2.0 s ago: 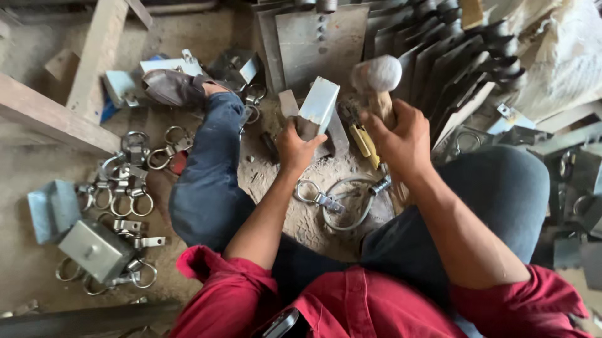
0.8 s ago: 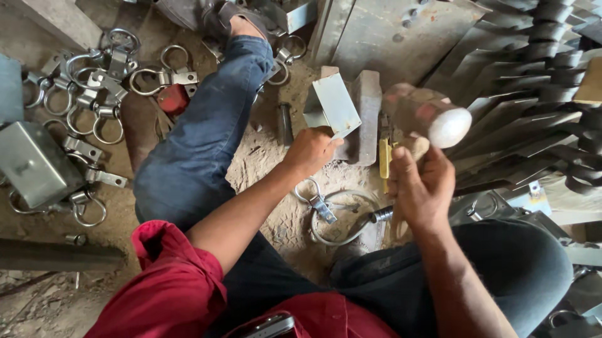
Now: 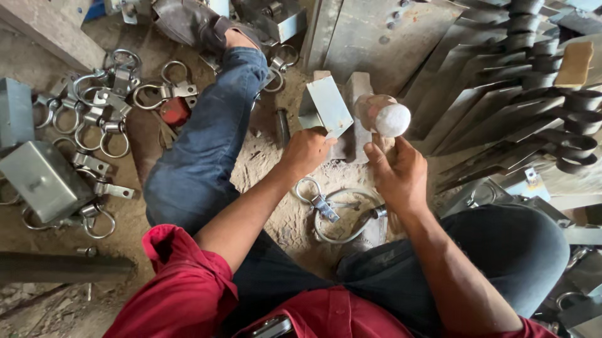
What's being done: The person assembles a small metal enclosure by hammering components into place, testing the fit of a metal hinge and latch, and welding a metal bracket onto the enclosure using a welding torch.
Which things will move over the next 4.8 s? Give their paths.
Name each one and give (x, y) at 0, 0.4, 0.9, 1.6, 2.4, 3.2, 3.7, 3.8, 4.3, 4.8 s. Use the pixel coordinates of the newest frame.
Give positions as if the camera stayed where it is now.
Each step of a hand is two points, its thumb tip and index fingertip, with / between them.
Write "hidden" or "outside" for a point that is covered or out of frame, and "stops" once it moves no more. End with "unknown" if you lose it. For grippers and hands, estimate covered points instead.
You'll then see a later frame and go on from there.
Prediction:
open galvanized metal box: (326, 107) (327, 108) (326, 108) (322, 102) (320, 103) (313, 130) (319, 135) (318, 133) (321, 134) (323, 136)
wooden-handled hammer: (383, 137) (386, 138) (381, 140) (360, 145) (409, 129) (409, 133) (368, 150) (373, 147) (373, 149) (378, 146)
left hand: (335, 141)/(330, 137) (336, 142)/(327, 141) (336, 142)/(327, 141) (333, 139)/(324, 139) (320, 131)/(318, 132) (298, 95)/(301, 101) (308, 101)/(306, 115) (307, 99)/(305, 112) (313, 102)/(311, 116) (317, 106)/(311, 120)
right hand: (368, 148)/(377, 145) (371, 147)/(378, 155) (365, 150)/(373, 160) (346, 156)/(365, 168) (393, 138)/(394, 158) (391, 141)/(393, 165) (356, 165)/(365, 178) (358, 159)/(370, 166) (360, 161)/(373, 166) (365, 156)/(377, 155)

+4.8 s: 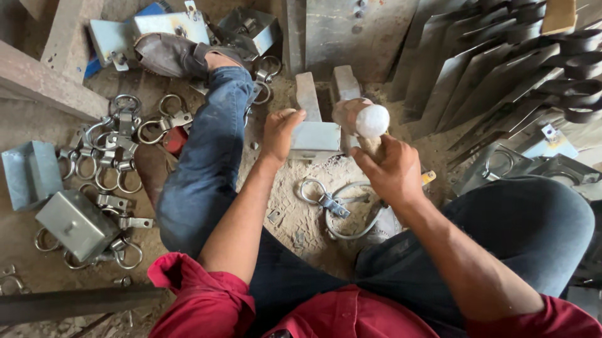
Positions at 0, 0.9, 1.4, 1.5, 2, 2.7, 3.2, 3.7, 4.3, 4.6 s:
open galvanized metal box: (315, 140) (316, 141) (311, 143) (311, 145) (311, 146) (344, 159) (334, 171) (302, 128) (312, 134) (309, 133)
wooden-handled hammer: (368, 139) (368, 133) (367, 135) (365, 134) (358, 135) (382, 146) (378, 137) (374, 124) (359, 144) (364, 142)
left hand: (302, 113)/(299, 128) (304, 114)/(300, 129) (297, 112)/(297, 124) (298, 111)/(298, 124) (299, 115)/(303, 125) (311, 178)/(308, 173) (327, 146)/(333, 142) (289, 125)/(284, 110) (291, 130)/(290, 114) (293, 132)/(290, 113)
right hand: (356, 152)/(370, 148) (354, 148)/(372, 147) (355, 149)/(374, 150) (353, 148)/(366, 146) (347, 151)/(364, 159) (369, 131)/(361, 139) (354, 158)/(364, 152) (358, 136)/(370, 150) (353, 144)/(361, 164) (359, 143)/(369, 149)

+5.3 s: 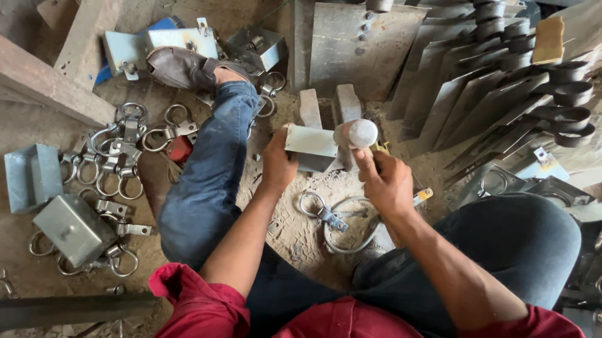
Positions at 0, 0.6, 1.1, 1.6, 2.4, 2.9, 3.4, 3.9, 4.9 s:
open galvanized metal box: (311, 147) (313, 147) (312, 144) (317, 142) (336, 141) (372, 135) (365, 133) (366, 138) (319, 134)
wooden-handled hammer: (362, 152) (367, 139) (362, 158) (368, 153) (366, 156) (354, 147) (349, 155) (348, 140) (360, 149)
left hand: (295, 146)/(293, 126) (292, 145)/(294, 124) (295, 142)/(294, 122) (302, 138)/(301, 123) (329, 142)/(327, 122) (330, 142)/(319, 119) (334, 144)/(327, 125) (329, 147)/(324, 124) (301, 136)/(292, 121)
right hand: (358, 152)/(364, 171) (362, 141)/(366, 160) (358, 157)/(366, 178) (364, 153)/(370, 177) (361, 159)/(363, 167) (348, 153)/(354, 165) (345, 159)/(357, 166) (343, 147)/(351, 165) (357, 152)/(357, 162)

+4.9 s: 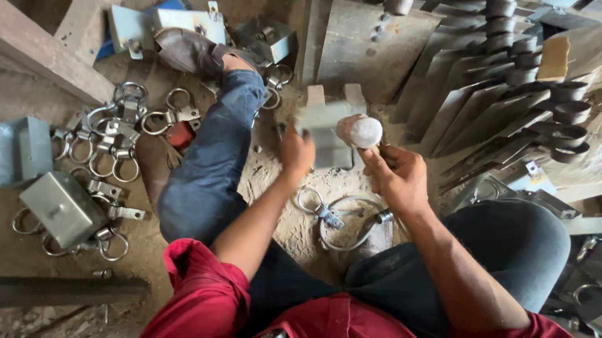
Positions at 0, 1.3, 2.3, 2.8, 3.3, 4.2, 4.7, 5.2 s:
open galvanized metal box: (325, 131) (300, 116) (344, 133) (343, 136) (348, 127) (355, 160) stops
wooden-handled hammer: (368, 147) (299, 229) (302, 230) (305, 231) (306, 227) (337, 138) (479, 138) (571, 166)
left hand: (306, 132)/(298, 117) (290, 126)/(278, 117) (336, 151)/(337, 150) (329, 155)/(314, 141) (326, 154)/(319, 135) (211, 276)/(205, 259) (77, 280)/(72, 263) (317, 69)/(303, 74)
right hand: (365, 150)/(363, 160) (329, 239)/(319, 229) (326, 236)/(317, 226) (326, 232)/(322, 226) (337, 231)/(337, 228) (383, 193)/(365, 194) (434, 149)/(440, 156) (500, 168)/(504, 175)

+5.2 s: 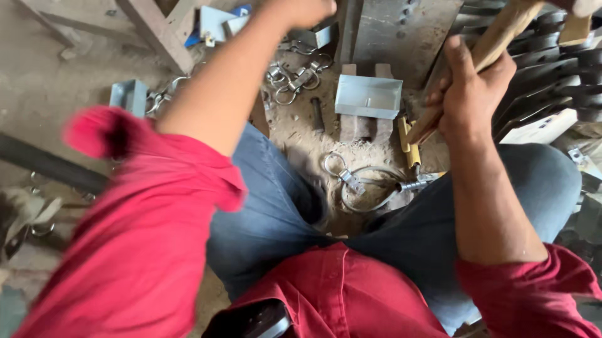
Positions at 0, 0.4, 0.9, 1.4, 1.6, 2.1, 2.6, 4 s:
wooden-handled hammer: (506, 30) (461, 73) (439, 86) (447, 85) (447, 88) (451, 94) (448, 90) (428, 61)
dark steel chisel: (317, 115) (317, 115) (308, 114) (298, 78) (319, 49) (358, 95) stops
left hand: (332, 9)/(322, 16) (300, 100)/(299, 96) (306, 117)/(298, 114) (305, 77)/(294, 79) (326, 45)/(318, 45) (364, 99)/(361, 92) (368, 105)/(363, 97) (365, 104)/(360, 99)
right hand: (452, 38)/(460, 54) (425, 87)/(431, 98) (414, 102)/(419, 114) (421, 101)/(423, 114) (421, 102)/(424, 117) (426, 106)/(427, 121) (436, 101)/(427, 123) (416, 76)/(417, 99)

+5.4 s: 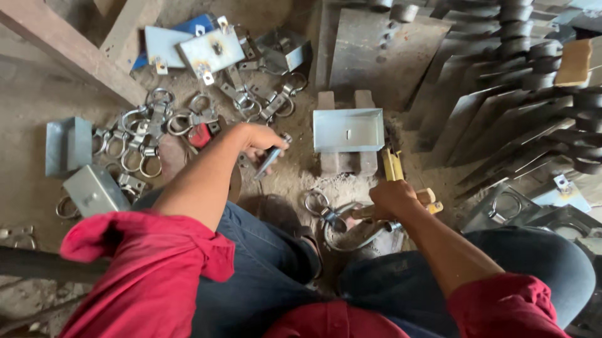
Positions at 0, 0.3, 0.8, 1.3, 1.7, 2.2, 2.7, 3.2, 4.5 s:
wooden-handled hammer: (369, 212) (361, 205) (324, 200) (326, 206) stops
dark steel chisel: (273, 156) (265, 154) (290, 175) stops
metal ring latch with strap: (231, 143) (231, 143) (231, 143) (231, 143) (231, 143) (231, 143) (239, 132) (314, 72) (325, 179)
left hand: (287, 147)/(282, 156) (275, 150)/(268, 156) (257, 104)/(254, 100) (243, 126)/(242, 118) (235, 142)/(236, 139) (239, 142)/(240, 137) (244, 136)/(228, 115) (304, 109)/(299, 90) (327, 157)/(325, 132)
right hand: (381, 213)/(383, 203) (373, 209)/(378, 199) (347, 216)/(341, 201) (335, 215)/(334, 194) (336, 220)/(330, 195) (335, 214)/(328, 191) (343, 203)/(334, 178) (348, 157)/(341, 145) (357, 189)/(362, 187)

